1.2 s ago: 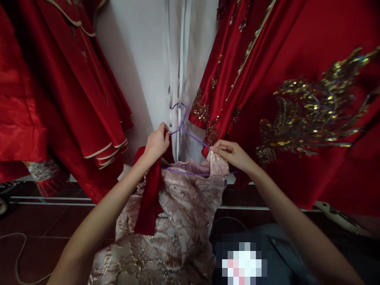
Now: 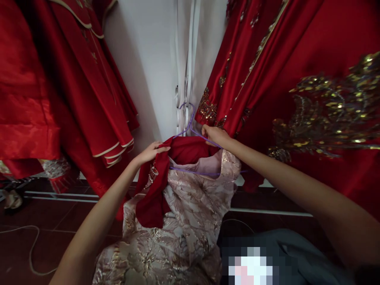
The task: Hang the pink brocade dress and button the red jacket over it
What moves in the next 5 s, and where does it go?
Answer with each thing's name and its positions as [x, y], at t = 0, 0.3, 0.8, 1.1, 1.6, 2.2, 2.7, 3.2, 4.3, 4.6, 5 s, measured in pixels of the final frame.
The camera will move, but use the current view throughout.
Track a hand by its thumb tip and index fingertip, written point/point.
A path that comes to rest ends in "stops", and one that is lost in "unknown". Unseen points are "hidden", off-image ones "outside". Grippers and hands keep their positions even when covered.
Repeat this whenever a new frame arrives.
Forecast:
red jacket with flower buttons: [163, 166] [165, 162] [175, 161] [185, 163] [188, 165] [187, 166] [185, 167] [185, 170] [187, 173] [185, 171] [184, 171]
left hand: [170, 148]/[162, 155] [169, 147]/[168, 153] [171, 152]/[171, 152] [171, 153]/[170, 154] [184, 175]/[186, 168] [183, 174]/[182, 173] [185, 175]/[186, 173] [186, 176]/[190, 172] [162, 181]/[159, 175] [163, 181]/[160, 175] [165, 180]/[163, 175]
right hand: [205, 140]/[204, 134] [237, 133]/[234, 130] [219, 150]/[225, 154] [188, 157]/[191, 162] [187, 171]/[189, 169] [189, 174]/[188, 169] [189, 173]/[187, 164] [189, 180]/[190, 161] [176, 184]/[174, 180] [167, 178]/[169, 173] [167, 177]/[170, 175]

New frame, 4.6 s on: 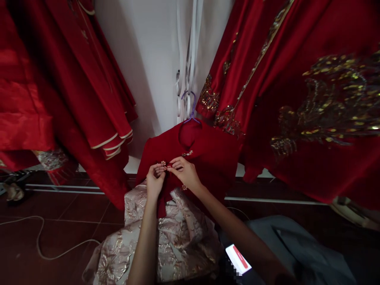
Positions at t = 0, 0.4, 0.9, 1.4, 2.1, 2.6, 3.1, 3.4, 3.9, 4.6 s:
left hand: [165, 172]/[162, 166] [167, 171]/[164, 166] [166, 171]/[163, 162] [164, 191]/[160, 181] [171, 185]/[172, 180] [171, 186]/[169, 184] [169, 187]/[168, 183] [169, 189]/[169, 185] [164, 188]/[165, 185] [172, 190]/[170, 187]
right hand: [169, 169]/[171, 164] [169, 168]/[172, 165] [172, 167]/[170, 161] [189, 192]/[190, 186] [193, 177]/[199, 170] [176, 184]/[178, 179] [172, 183]/[173, 177] [173, 183]/[174, 179] [179, 188]/[180, 190] [182, 185]/[178, 183]

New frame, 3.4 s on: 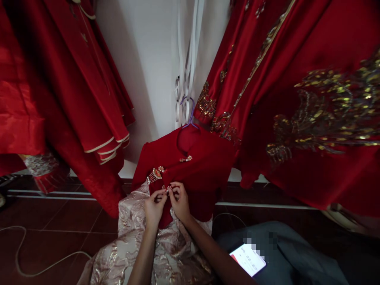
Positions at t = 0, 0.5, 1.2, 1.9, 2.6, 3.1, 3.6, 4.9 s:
left hand: [167, 195]/[166, 191] [162, 195]/[163, 191] [170, 196]/[168, 194] [170, 196]/[168, 193] [170, 196]/[169, 195] [177, 203]/[178, 201] [165, 173]/[166, 173] [166, 174]/[166, 173]
right hand: [170, 190]/[171, 185] [177, 195]/[178, 196] [180, 191]/[176, 189] [179, 190]/[174, 189] [180, 192]/[176, 191] [182, 193]/[180, 192] stops

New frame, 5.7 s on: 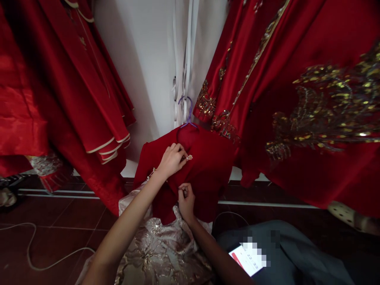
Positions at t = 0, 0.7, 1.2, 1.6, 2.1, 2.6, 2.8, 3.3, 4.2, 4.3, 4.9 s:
pink brocade dress: [163, 249] [163, 249] [163, 249] [185, 220] [184, 222] [181, 224] [184, 225] [183, 222] [187, 222] stops
red jacket with flower buttons: [186, 170] [187, 172] [187, 151] [147, 186] [142, 198] stops
left hand: [188, 160]/[188, 158] [179, 154]/[180, 149] [146, 152]/[148, 144] [140, 159]/[140, 163] [158, 146]/[159, 141] [150, 164]/[147, 170] [177, 163]/[177, 164] [190, 173]/[193, 170] [171, 162]/[173, 161] [152, 158]/[151, 158] [146, 154]/[147, 152]
right hand: [181, 191]/[180, 189] [191, 174]/[191, 165] [203, 145]/[211, 144] [226, 150]/[229, 150] [223, 146]/[220, 146] [231, 167]/[232, 170] [226, 163]/[223, 162] [249, 146]/[249, 148] [224, 139]/[223, 138] [225, 138]/[224, 138] [226, 137]/[224, 137]

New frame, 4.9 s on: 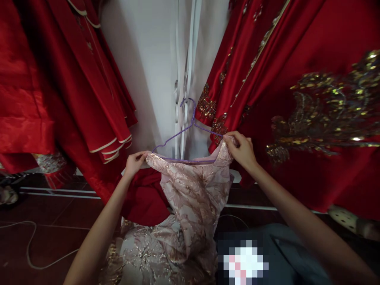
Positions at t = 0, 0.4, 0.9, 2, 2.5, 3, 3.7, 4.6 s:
red jacket with flower buttons: [144, 198] [144, 198] [140, 189] [154, 175] [162, 164] [169, 162] [181, 160] [186, 162]
left hand: [148, 155]/[149, 153] [156, 146]/[160, 144] [139, 153]/[141, 157] [166, 139]/[169, 141] [168, 138]/[172, 141] [174, 146]/[172, 147] [169, 156]/[169, 151] [183, 172]/[186, 168]
right hand: [225, 139]/[224, 139] [222, 142]/[221, 142] [222, 141]/[220, 142] [188, 157]/[184, 157] [230, 131]/[223, 126] [236, 148]/[236, 144] [190, 167]/[189, 163] [190, 165]/[188, 159]

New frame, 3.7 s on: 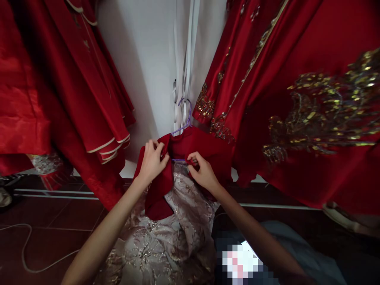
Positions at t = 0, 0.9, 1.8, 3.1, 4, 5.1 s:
red jacket with flower buttons: [181, 158] [184, 161] [184, 161] [185, 169] stops
left hand: [169, 155]/[168, 150] [183, 171]/[185, 167] [186, 167]/[187, 170] [192, 182]/[192, 182] [161, 174]/[160, 172] [166, 178]/[163, 171]
right hand: [189, 166]/[188, 162] [189, 164]/[187, 158] [190, 167]/[188, 157] [226, 183]/[219, 182] [189, 187]/[192, 178] [180, 184]/[182, 185]

